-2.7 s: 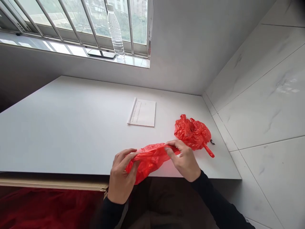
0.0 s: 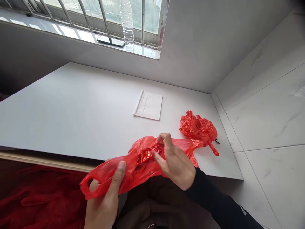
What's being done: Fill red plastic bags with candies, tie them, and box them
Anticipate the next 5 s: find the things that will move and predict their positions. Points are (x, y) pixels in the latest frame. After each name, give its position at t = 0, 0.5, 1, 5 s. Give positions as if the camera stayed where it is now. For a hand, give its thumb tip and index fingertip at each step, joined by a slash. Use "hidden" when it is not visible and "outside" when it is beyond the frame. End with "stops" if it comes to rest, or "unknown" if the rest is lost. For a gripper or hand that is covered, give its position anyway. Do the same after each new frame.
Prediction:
right hand: (155, 152)/(157, 146) (151, 155)/(149, 153) (155, 150)/(157, 158) (149, 147)/(157, 157)

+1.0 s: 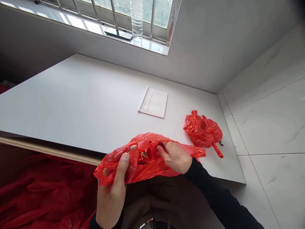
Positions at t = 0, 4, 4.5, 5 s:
right hand: (159, 146)/(160, 154) (154, 143)/(161, 154) (158, 149)/(158, 156) (165, 155)/(162, 142)

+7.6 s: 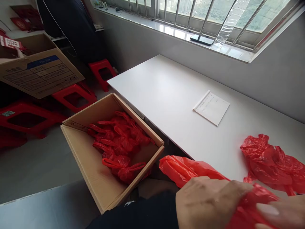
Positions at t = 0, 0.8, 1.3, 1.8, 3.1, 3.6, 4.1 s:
red plastic bag with candies: (203, 178) (201, 164) (206, 199) (175, 149) (126, 154) hidden hidden
red plastic bag with candies: (285, 170) (285, 170) (285, 170) (285, 170) (285, 170) (290, 157) (230, 148)
red plastic bag with candies: (257, 155) (257, 155) (257, 155) (257, 155) (257, 155) (257, 155) (247, 131)
left hand: outside/(258, 198) outside/(247, 219) (223, 183)/(229, 175) (136, 141)/(145, 131) (133, 157)/(133, 150) unknown

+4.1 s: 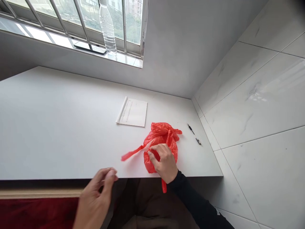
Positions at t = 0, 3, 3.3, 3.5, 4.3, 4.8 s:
red plastic bag with candies: (159, 153) (132, 159) (133, 162) (133, 164) (140, 170) (134, 177)
right hand: (151, 151)/(150, 151) (149, 216)/(149, 220) (139, 205)/(137, 215) (143, 178)/(135, 164) (162, 167)/(163, 147) (145, 167)/(142, 158)

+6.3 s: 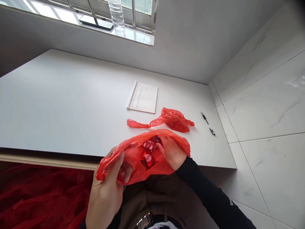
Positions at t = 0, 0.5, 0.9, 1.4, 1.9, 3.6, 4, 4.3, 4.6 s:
red plastic bag with candies: (145, 156) (145, 156) (145, 155) (147, 156) (151, 155) (125, 207) (127, 203) (148, 223) (133, 198)
left hand: (130, 153)/(119, 176) (130, 153)/(117, 177) (130, 153)/(122, 173) (129, 153)/(119, 173) (129, 168)/(120, 151) (151, 197)/(173, 199) (158, 218)/(167, 228) (149, 204)/(154, 194) (126, 216)/(126, 228)
right hand: (158, 143)/(156, 135) (164, 145)/(158, 138) (161, 139)/(155, 134) (163, 139)/(159, 140) (184, 154)/(176, 139) unknown

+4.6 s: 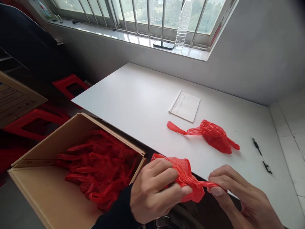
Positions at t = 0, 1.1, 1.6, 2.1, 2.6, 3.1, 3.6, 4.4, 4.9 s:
red plastic bag with candies: (183, 177) (114, 168) hidden hidden hidden hidden hidden hidden hidden
red plastic bag with candies: (215, 135) (215, 135) (215, 135) (192, 138) (192, 145) (196, 144) (202, 144) (192, 154) (187, 154)
left hand: (179, 186)/(180, 193) (121, 157)/(122, 158) unknown

